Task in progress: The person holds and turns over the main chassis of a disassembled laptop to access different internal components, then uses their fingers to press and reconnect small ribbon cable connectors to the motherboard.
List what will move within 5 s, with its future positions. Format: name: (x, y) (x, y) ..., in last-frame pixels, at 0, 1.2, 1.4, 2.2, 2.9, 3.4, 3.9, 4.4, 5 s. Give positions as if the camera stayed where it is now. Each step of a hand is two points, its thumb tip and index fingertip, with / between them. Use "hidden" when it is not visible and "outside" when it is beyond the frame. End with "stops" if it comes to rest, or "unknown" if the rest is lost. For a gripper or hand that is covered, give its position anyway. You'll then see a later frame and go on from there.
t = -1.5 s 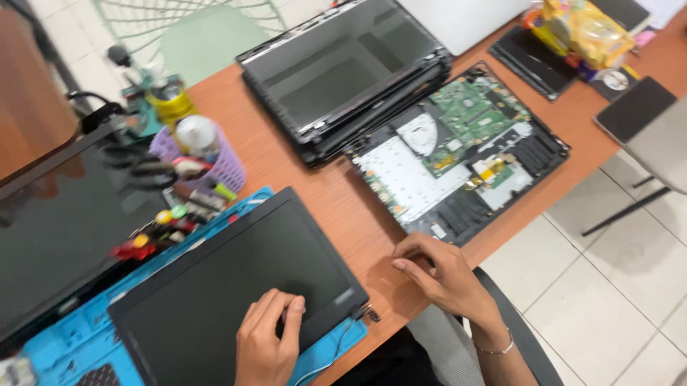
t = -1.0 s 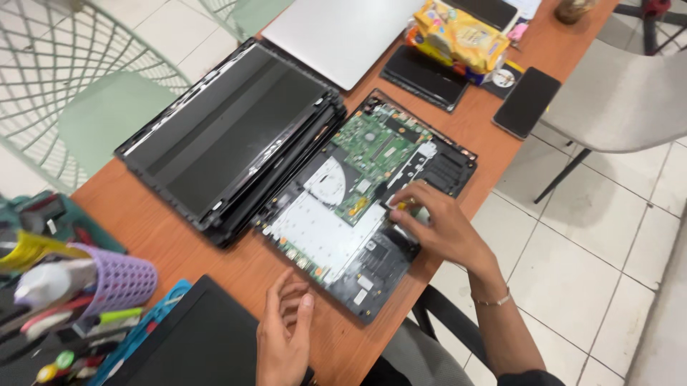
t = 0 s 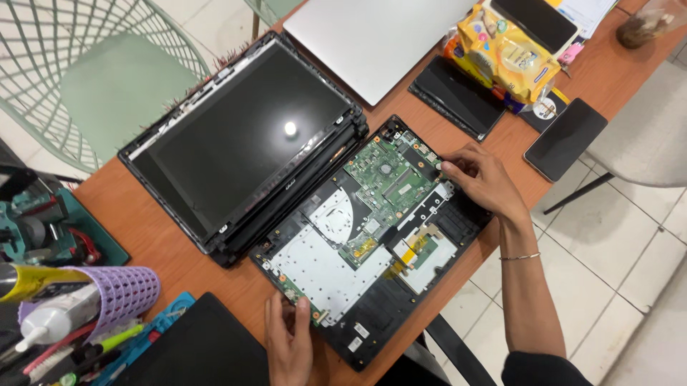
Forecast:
laptop chassis with green motherboard: (370, 238) (375, 262) (373, 267) (304, 329) outside outside outside outside outside
left hand: (303, 297)/(295, 284) (291, 318)/(293, 315) (288, 322)/(292, 318) outside/(223, 382) outside outside outside outside outside
right hand: (443, 167)/(444, 159) (444, 190)/(435, 173) (443, 193)/(434, 176) (395, 224)/(384, 198) (335, 290)/(315, 257) (319, 357)/(302, 323) (289, 381)/(283, 350) outside/(262, 378) (281, 366)/outside

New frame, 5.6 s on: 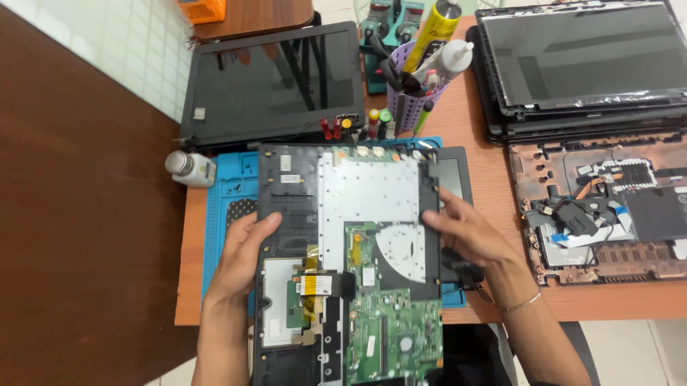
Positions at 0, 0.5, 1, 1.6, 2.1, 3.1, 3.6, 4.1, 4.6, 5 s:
laptop chassis with green motherboard: (349, 273) (354, 241) (376, 199) (383, 221) (385, 218) (381, 221) (383, 223) (391, 216) stops
left hand: (276, 220)/(295, 218) (260, 178)/(292, 175) (236, 242)/(253, 222) (261, 223)/(265, 200) (273, 203)/(280, 189) (270, 206)/(277, 191) (288, 207)/(292, 197) (303, 215)/(296, 214) stops
right hand: (429, 217)/(417, 188) (446, 209)/(439, 184) (467, 217)/(465, 190) (519, 242)/(491, 220) (487, 227)/(481, 217) (475, 229)/(476, 225) (485, 247)/(483, 239) (480, 232)/(489, 224) (475, 237)/(490, 239) (479, 226)/(488, 221)

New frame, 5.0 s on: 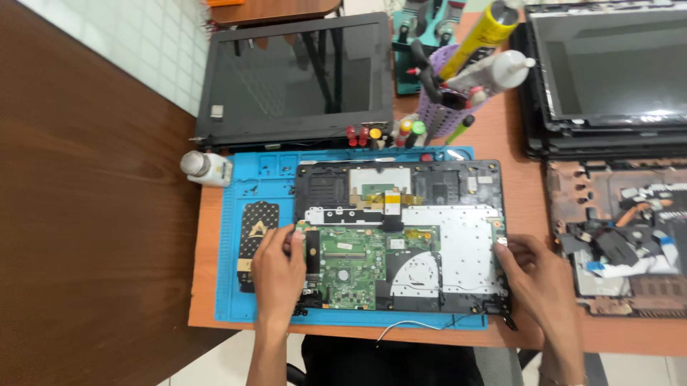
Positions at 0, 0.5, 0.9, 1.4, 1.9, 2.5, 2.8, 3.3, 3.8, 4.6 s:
left hand: (298, 231)/(293, 226) (296, 233)/(295, 224) (300, 316)/(298, 295) (297, 323)/(294, 308) (300, 321)/(294, 310) (299, 314)/(293, 309) (300, 315)/(292, 306) (298, 310)/(290, 296) (295, 309)/(289, 292) (298, 307)/(293, 307)
right hand: (498, 247)/(507, 240) (500, 242)/(509, 233) (380, 303)/(381, 276) (312, 327)/(308, 300) (310, 327)/(309, 308) (311, 320)/(309, 304) (319, 323)/(311, 308) (314, 319)/(313, 308) (307, 316)/(316, 308) (313, 310)/(316, 309)

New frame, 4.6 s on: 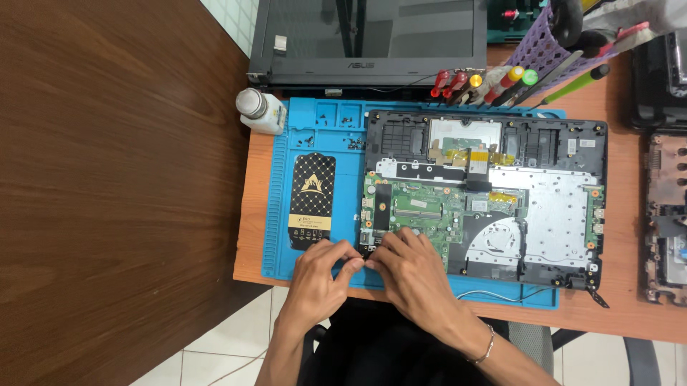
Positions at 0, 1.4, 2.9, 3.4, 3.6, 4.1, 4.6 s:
left hand: (361, 261)/(354, 260) (362, 247)/(349, 239) (394, 240)/(390, 242) (548, 286)/(540, 281) (599, 325)/(603, 300) (622, 327)/(615, 306) (623, 320)/(614, 304)
right hand: (376, 266)/(379, 265) (375, 254)/(386, 253) (447, 269)/(449, 255) (653, 316)/(650, 296) (628, 326)/(628, 301) (618, 320)/(615, 302) (621, 319)/(618, 303)

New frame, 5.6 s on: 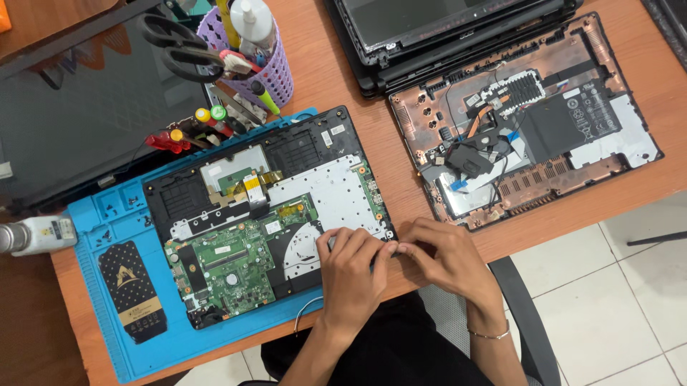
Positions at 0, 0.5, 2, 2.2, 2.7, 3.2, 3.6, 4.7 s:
laptop chassis with green motherboard: (268, 214) (268, 214) (268, 214) (268, 214) (268, 214) (268, 214) (272, 214) (299, 233)
left hand: (393, 244)/(386, 250) (394, 241)/(389, 242) (390, 228)/(373, 230) (382, 226)/(367, 228) (390, 234)/(376, 234) (375, 242)/(366, 240) (224, 258)/(209, 253) (157, 281)/(194, 278)
right hand: (400, 246)/(404, 243) (401, 243)/(403, 225) (393, 233)/(399, 224) (401, 228)/(400, 222) (401, 224)/(399, 220) (394, 236)/(398, 220) (383, 235)/(393, 218) (414, 214)/(399, 209)

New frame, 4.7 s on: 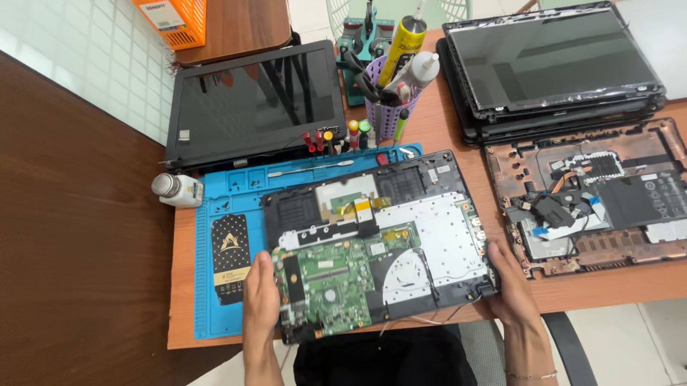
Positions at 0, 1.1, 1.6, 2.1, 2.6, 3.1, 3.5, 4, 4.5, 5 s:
laptop chassis with green motherboard: (378, 244) (387, 264) (387, 287) (394, 281) (377, 237) (372, 256) (392, 290) (378, 234) (369, 219) (365, 221)
left hand: (263, 252)/(285, 260) (230, 293)/(275, 276) (299, 267)/(328, 270) (289, 301)/(311, 280) (302, 312)/(312, 282) (286, 318)/(311, 284) (260, 293)/(273, 280) (268, 241)/(273, 232) (268, 236)/(267, 235) (268, 238)/(265, 233)
right hand: (494, 244)/(476, 240) (483, 248)/(466, 234) (473, 241)/(459, 228) (509, 238)/(468, 224) (520, 279)/(481, 252) (518, 249)/(487, 233) (509, 228)/(482, 232) (476, 177)/(458, 185) (449, 163)/(449, 162) (442, 162)/(450, 159)

